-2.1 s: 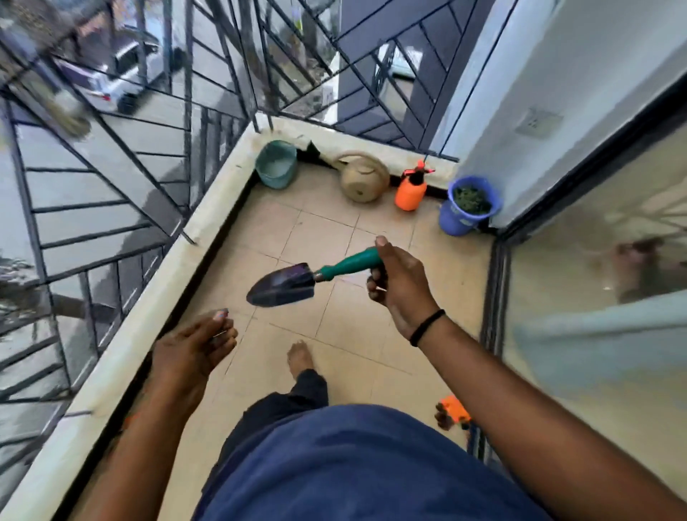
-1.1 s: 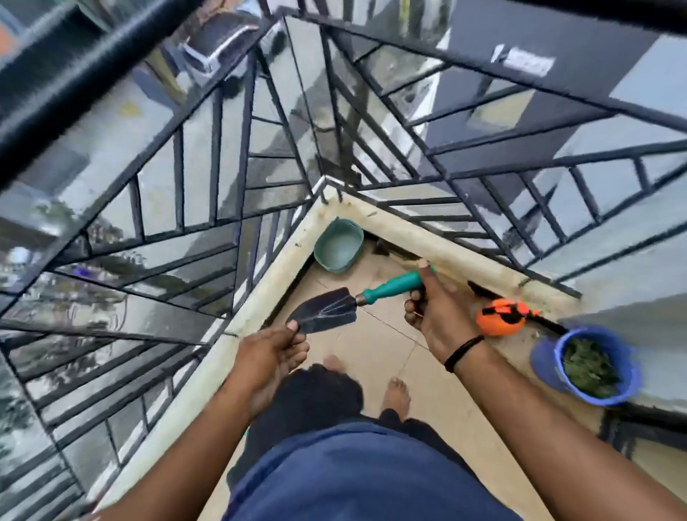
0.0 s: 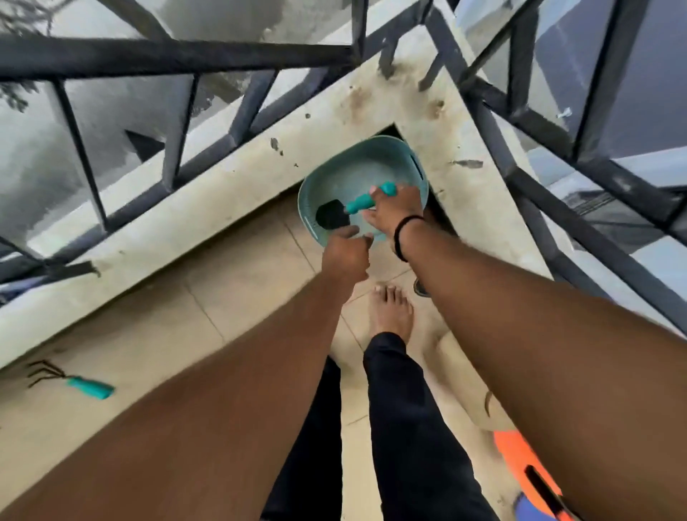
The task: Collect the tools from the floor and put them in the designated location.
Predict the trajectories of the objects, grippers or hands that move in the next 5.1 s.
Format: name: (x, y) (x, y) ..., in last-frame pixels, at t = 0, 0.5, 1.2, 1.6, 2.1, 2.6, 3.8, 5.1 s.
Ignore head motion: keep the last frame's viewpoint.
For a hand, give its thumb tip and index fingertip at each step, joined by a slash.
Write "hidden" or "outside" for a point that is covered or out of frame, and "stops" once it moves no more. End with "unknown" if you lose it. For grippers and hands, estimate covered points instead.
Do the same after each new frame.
teal-handled garden trowel: (350, 207) (362, 198) (362, 198) (362, 198) (362, 198) (362, 198) (362, 198) hidden
teal-handled three-prong hand rake: (71, 380) (71, 380) (71, 380) (71, 380) (71, 380) (93, 438) (357, 207) hidden
left hand: (369, 239)/(358, 232) (345, 333)/(347, 342) (139, 451)/(152, 444) (78, 446)/(86, 436) (142, 421)/(147, 411) (113, 441)/(116, 431) unknown
right hand: (371, 189)/(382, 192) (336, 301)/(331, 308) (114, 439)/(105, 447) (78, 435)/(78, 410) (124, 405)/(104, 394) (87, 443)/(88, 437) (382, 198)/(401, 191) unknown

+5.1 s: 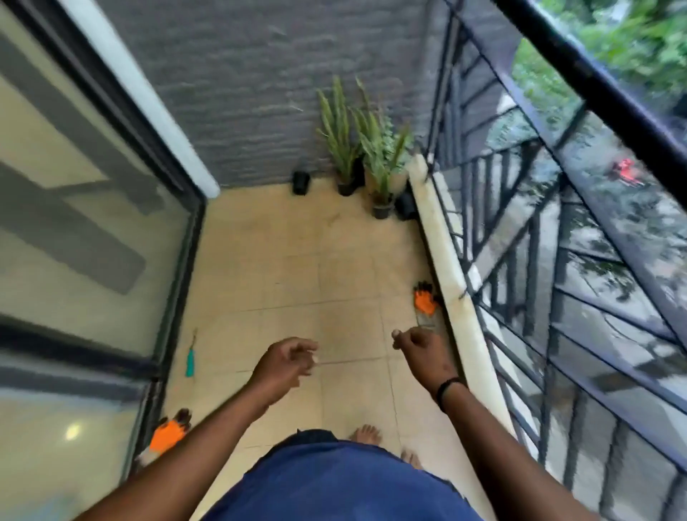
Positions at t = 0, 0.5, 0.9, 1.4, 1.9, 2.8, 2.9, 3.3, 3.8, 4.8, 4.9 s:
teal-handled thin weeder: (191, 354) (191, 354) (191, 354) (191, 354) (191, 354) (189, 349) (190, 343) (154, 284) (154, 272) outside outside
left hand: (313, 360)/(319, 352) (191, 374)/(204, 387) (65, 432)/(67, 427) (80, 365)/(86, 366) (127, 323)/(129, 325) (190, 362)/(192, 361) (191, 358)/(194, 354) (145, 307)/(146, 304) (95, 258)/(100, 255) (354, 459)/(351, 459) (379, 472)/(376, 471)
right hand: (394, 332)/(395, 351) (257, 311)/(264, 329) (105, 346)/(120, 357) (119, 309)/(123, 319) (148, 287)/(145, 291) (204, 351)/(205, 355) (198, 345)/(199, 351) (153, 294)/(152, 294) (142, 274)/(146, 262) outside outside

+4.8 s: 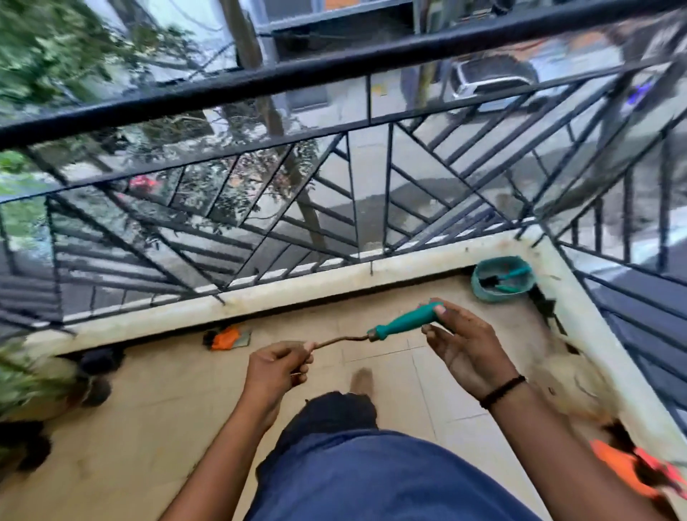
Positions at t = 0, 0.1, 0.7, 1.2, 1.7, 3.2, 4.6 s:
teal-handled thin weeder: (376, 334) (382, 323) (483, 262) (578, 230) (534, 280) (508, 286) (508, 286)
left hand: (311, 347)/(314, 351) (321, 327)/(322, 331) (431, 237)/(433, 240) (537, 195)/(539, 195) (509, 254)/(513, 253) (468, 304)/(463, 303) (347, 371)/(342, 369)
right hand: (437, 312)/(429, 303) (438, 300)/(432, 295) (547, 237)/(551, 240) (660, 205)/(656, 206) (592, 242)/(593, 243) (490, 299)/(486, 295) (347, 347)/(343, 351)

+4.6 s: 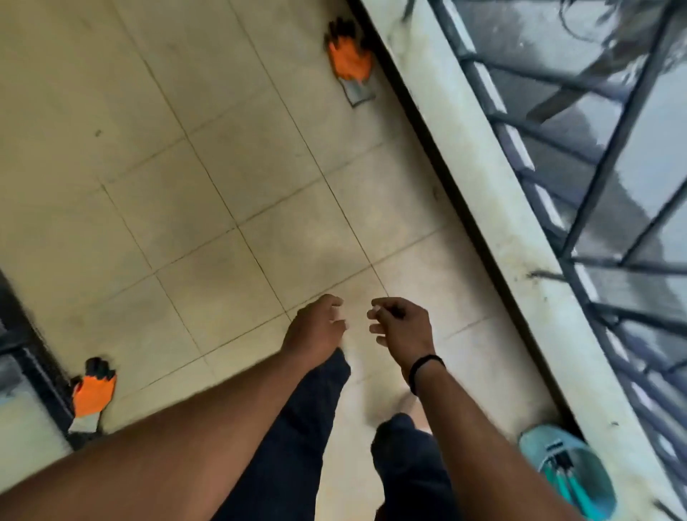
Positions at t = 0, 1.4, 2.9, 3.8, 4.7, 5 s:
orange and black gardening glove: (349, 59) (201, 179) (47, 352) (46, 337) hidden hidden
orange and black gardening glove: (92, 394) (92, 394) (92, 394) (96, 340) outside hidden
left hand: (342, 322)/(344, 306) (219, 222)/(219, 226) (153, 391)/(165, 392) (164, 372)/(179, 372) outside unknown
right hand: (383, 313)/(373, 307) (191, 167)/(198, 173) (23, 358)/(19, 362) (30, 344)/(32, 344) unknown

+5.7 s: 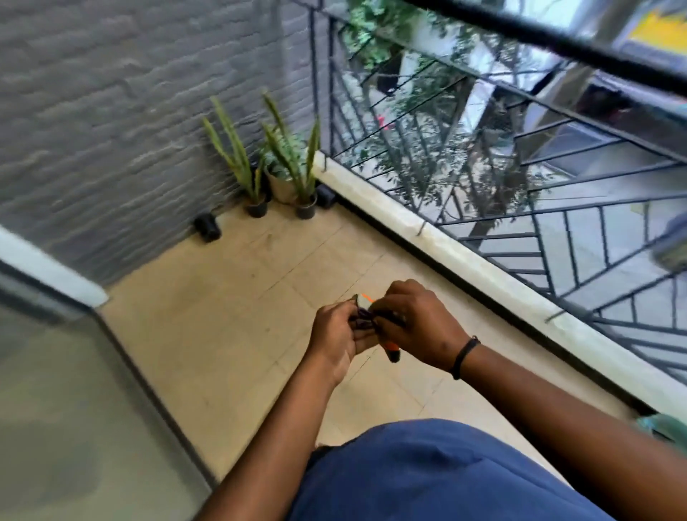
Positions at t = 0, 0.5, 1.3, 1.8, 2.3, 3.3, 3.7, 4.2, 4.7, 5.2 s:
orange and black gardening glove: (378, 322) (681, 352) outside outside outside outside outside outside hidden hidden
orange and black gardening glove: (386, 338) outside outside outside outside outside outside outside hidden hidden
left hand: (362, 313)/(380, 315) outside outside outside outside outside outside outside (644, 253)/(619, 241) (517, 198)/(503, 192)
right hand: (378, 319)/(374, 313) outside outside outside outside outside outside outside outside (547, 170)/(546, 172)

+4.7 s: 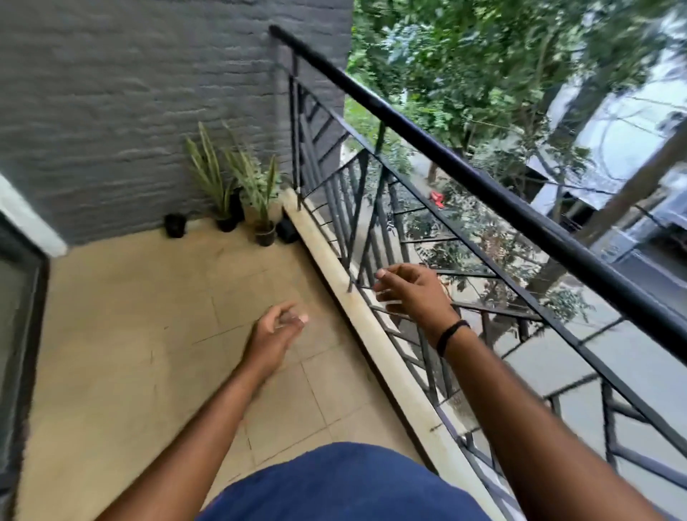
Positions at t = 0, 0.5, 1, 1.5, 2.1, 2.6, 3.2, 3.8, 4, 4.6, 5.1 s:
small black plastic pot: (175, 224) (175, 224) (175, 224) (175, 224) (175, 224) (177, 227) (179, 231) (156, 150) (166, 151) (203, 215) (255, 286)
left hand: (302, 317)/(298, 301) (253, 240)/(250, 234) (194, 225)/(199, 227) (164, 182)/(166, 186) (188, 199)/(190, 202) unknown
right hand: (379, 276)/(378, 284) (316, 229)/(312, 230) (281, 217)/(278, 220) (226, 165)/(223, 169) (190, 188)/(186, 186) (175, 218)/(172, 217) (179, 217)/(194, 229) (142, 108)/(152, 123) (148, 102)/(164, 119) (177, 173)/(187, 191) (236, 265)/(244, 281)

